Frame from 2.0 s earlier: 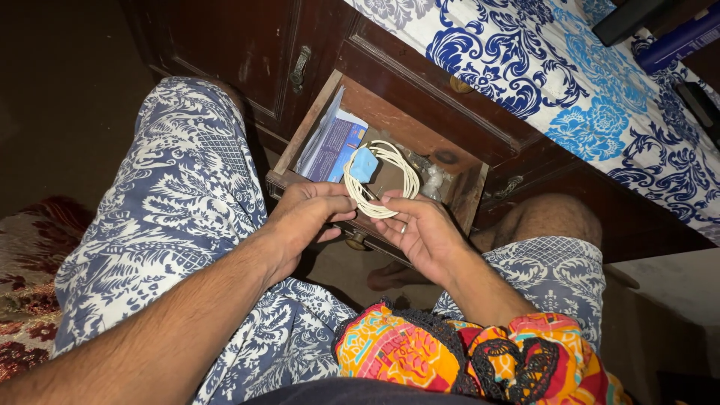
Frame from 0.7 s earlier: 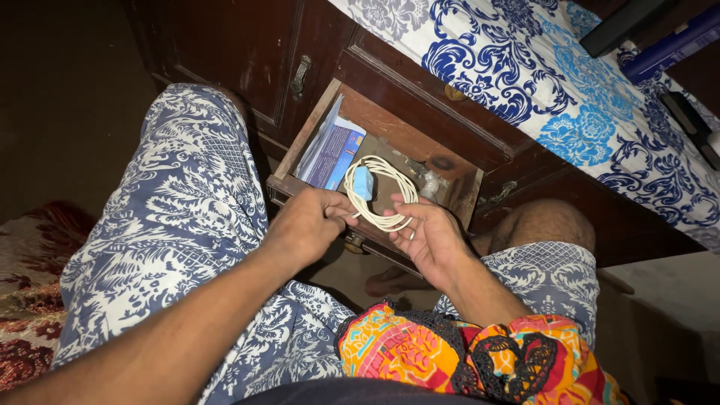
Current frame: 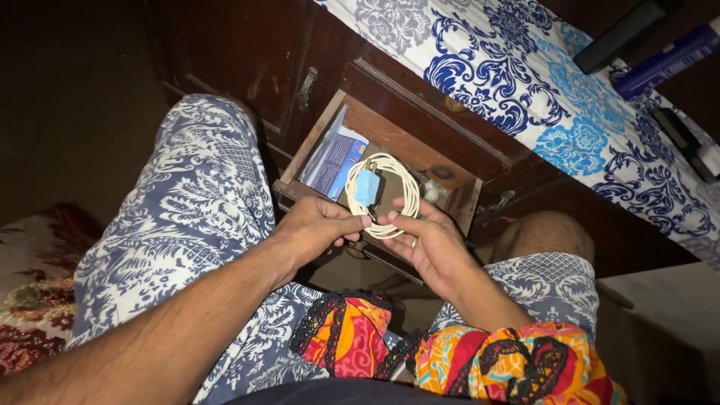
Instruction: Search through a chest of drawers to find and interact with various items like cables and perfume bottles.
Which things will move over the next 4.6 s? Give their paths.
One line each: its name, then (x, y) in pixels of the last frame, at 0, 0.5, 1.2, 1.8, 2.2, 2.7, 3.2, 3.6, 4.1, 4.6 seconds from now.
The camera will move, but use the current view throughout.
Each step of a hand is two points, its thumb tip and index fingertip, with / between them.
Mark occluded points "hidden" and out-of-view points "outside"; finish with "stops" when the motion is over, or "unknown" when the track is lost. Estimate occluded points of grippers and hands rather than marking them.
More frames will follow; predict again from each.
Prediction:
coiled white cable with blue plug: (382, 196) (380, 186) (377, 185) (372, 191) (368, 190) (359, 193) (370, 187) (369, 197) (409, 192) (411, 193)
left hand: (368, 222)/(359, 237) (346, 201)/(365, 211) (361, 199)/(370, 201) (347, 211)/(350, 215) (342, 212)/(341, 217) (337, 215)/(330, 226) (343, 201)/(350, 203) (347, 203)/(355, 207) (333, 208)/(339, 229) (324, 209)/(326, 215)
right hand: (395, 217)/(395, 203) (393, 207)/(388, 204) (389, 210)/(381, 210) (376, 219)/(376, 213) (375, 218)/(376, 213) (369, 225)/(363, 215) (387, 211)/(383, 201) (393, 211)/(385, 211) (405, 208)/(398, 213) (352, 264)/(349, 260)

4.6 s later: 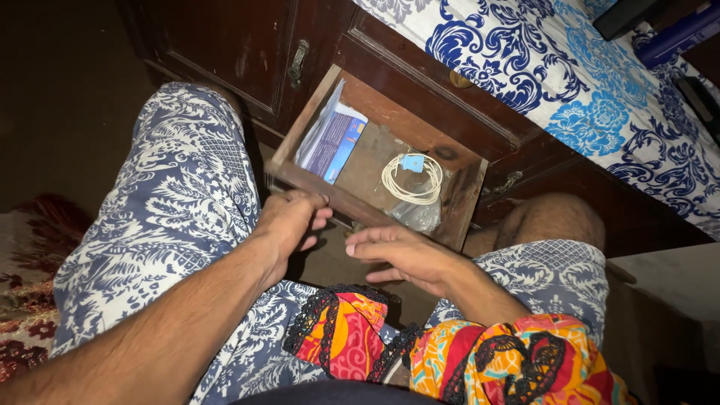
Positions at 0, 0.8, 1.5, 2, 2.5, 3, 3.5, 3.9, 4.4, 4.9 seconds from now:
small wooden drawer: (380, 161) (394, 133) (404, 132) (404, 132) hidden hidden hidden hidden hidden hidden
wide wooden drawer with brass knob: (452, 82) (452, 82) (463, 86) (449, 127) (426, 148) (416, 142) (419, 152) stops
silver metal wristwatch: hidden hidden hidden hidden (377, 111) (377, 111) (377, 111) (377, 111) (398, 112) (419, 113)
orange and red patterned cloth with black lace: (464, 353) (479, 339) (476, 341) (449, 345) (449, 345) (449, 345) (449, 345) (449, 345) (486, 362) (469, 362)
left hand: (321, 197)/(325, 203) (459, 318)/(467, 321) (474, 304)/(461, 305) (360, 163)/(372, 175) (354, 131)/(354, 143) (343, 135)/(343, 155) (415, 234)/(413, 252) (412, 232)/(412, 250) (524, 375)/(516, 353) (529, 338)/(521, 339)
right hand: (351, 253)/(348, 248) (399, 123)/(403, 127) (475, 71)/(455, 93) (441, 147)/(435, 149) (402, 186)/(380, 208) (392, 199)/(407, 245) (446, 145)/(447, 138) (401, 141)/(398, 126) (386, 140)/(386, 137) (413, 87)/(409, 100)

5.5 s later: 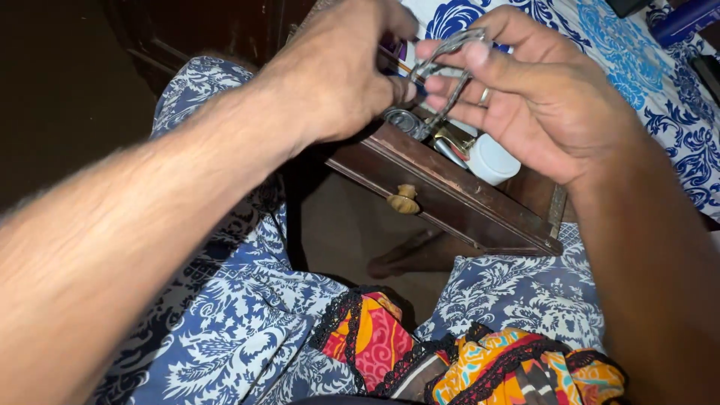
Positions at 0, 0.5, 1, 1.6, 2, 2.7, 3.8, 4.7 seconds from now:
silver metal wristwatch: (433, 88) (443, 105) (449, 105) (439, 101) (435, 103) (432, 112) hidden hidden
brass clamp with red pulley wheel: (448, 132) (448, 132) (448, 132) hidden hidden hidden (437, 130) (451, 52)
left hand: (407, 85)/(402, 34) (435, 63)/(420, 62) (439, 93)/(431, 77) (436, 91)/(430, 81) (435, 113)/(432, 90) (426, 123)/(406, 63) (369, 125)/(354, 185) (452, 39)/(452, 72)
right hand: (481, 50)/(477, 55) (481, 82)/(459, 93) (473, 77)/(455, 85) (476, 84)/(460, 68) (445, 100)/(428, 109) (433, 99)/(427, 114) (446, 153)/(449, 129) (471, 68)/(454, 75)

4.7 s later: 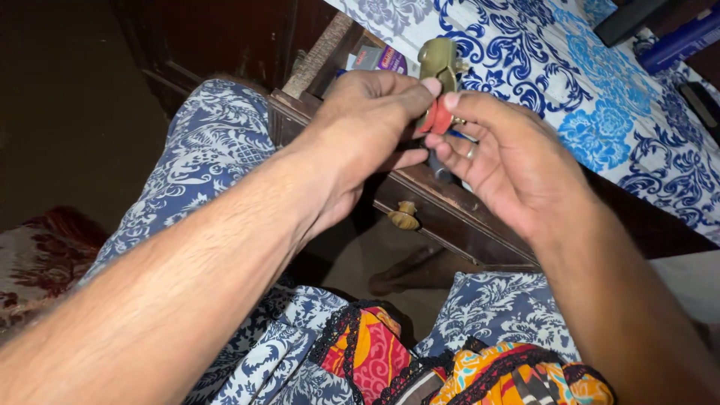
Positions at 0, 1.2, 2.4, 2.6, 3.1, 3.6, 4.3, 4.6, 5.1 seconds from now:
brass clamp with red pulley wheel: (439, 88) (373, 165) (389, 157) (390, 154) (384, 148) (388, 149) (376, 133) (371, 120) (378, 122)
left hand: (440, 78)/(440, 105) (390, 156)/(388, 164) (403, 153)/(394, 131) (402, 143)/(374, 118) (398, 131)/(373, 115) (401, 127)/(376, 116) (389, 106)/(365, 109) (381, 84)/(356, 96) (388, 92)/(360, 91)
right hand: (457, 101)/(442, 106) (411, 126)/(398, 139) (434, 114)/(408, 118) (431, 121)/(408, 128) (433, 123)/(415, 136) (419, 141)/(422, 116) (444, 117)/(428, 113) (409, 147)/(401, 155) (395, 173)/(395, 143)

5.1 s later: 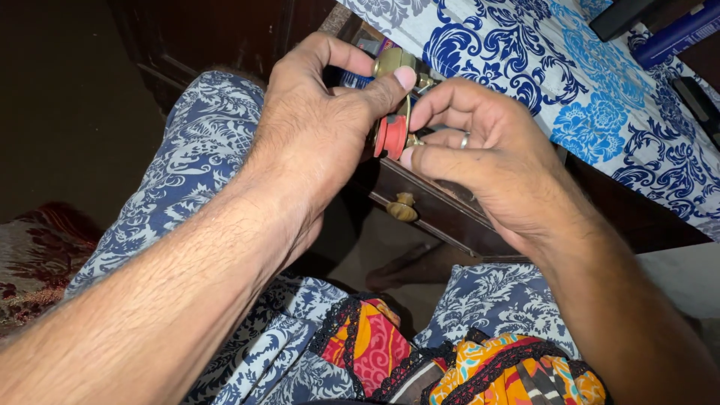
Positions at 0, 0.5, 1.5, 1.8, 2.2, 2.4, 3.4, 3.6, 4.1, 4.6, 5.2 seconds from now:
wide wooden drawer with brass knob: (420, 160) (420, 160) (420, 160) (420, 160) (420, 160) (420, 160) (420, 160) (420, 160) (420, 160) (446, 81) (489, 70)
brass clamp with red pulley wheel: (395, 104) (386, 98) (407, 112) (424, 105) (435, 93) (440, 91) (467, 110) (449, 140) (432, 131) hidden hidden
left hand: (407, 73)/(377, 73) (397, 63)/(366, 73) (419, 97)/(406, 89) (433, 103)/(415, 77) (433, 113)/(436, 63) (433, 119)/(442, 62) (403, 99)/(392, 130) (388, 152)/(381, 179) (388, 130)/(391, 151) (415, 89)/(424, 103) (474, 74)/(487, 44)
right hand: (410, 156)/(411, 126) (414, 161)/(412, 125) (432, 124)/(444, 70) (430, 136)/(435, 74) (438, 128)/(449, 67) (438, 134)/(454, 64) (480, 109)/(481, 106) (458, 143)/(456, 137) (516, 87)/(503, 84) (592, 40)/(586, 10) (601, 104)/(593, 98)

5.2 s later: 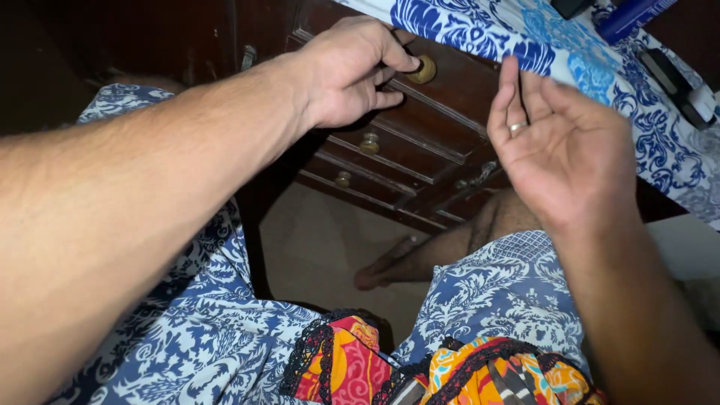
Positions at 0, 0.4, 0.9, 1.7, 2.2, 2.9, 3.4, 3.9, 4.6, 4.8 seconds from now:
wide wooden drawer with brass knob: (414, 68) (384, 98) stops
orange and red patterned cloth with black lace: (441, 369) (441, 369) (496, 358) (496, 361) (425, 308) (393, 313) (380, 300) (367, 294) (339, 266) (323, 254)
black perfume bottle: (574, 7) (574, 7) (574, 7) (574, 7) (574, 7) (574, 7) outside outside (395, 200) (366, 232)
left hand: (412, 65)/(423, 28) (281, 127)/(294, 132) (492, 394)/(458, 320) (471, 325)/(461, 318) (415, 289)/(421, 290) (446, 376)/(416, 311) (411, 333)/(394, 314) (392, 281)/(340, 243) (328, 197)/(348, 215) (277, 166)/(321, 178)
right hand: (551, 81)/(543, 74) (446, 138)/(432, 125) (400, 117)/(387, 126) (490, 144)/(468, 141) (455, 210)/(427, 210) (548, 41)/(549, 39) outside outside (375, 182)/(390, 141) (364, 216)/(370, 157)

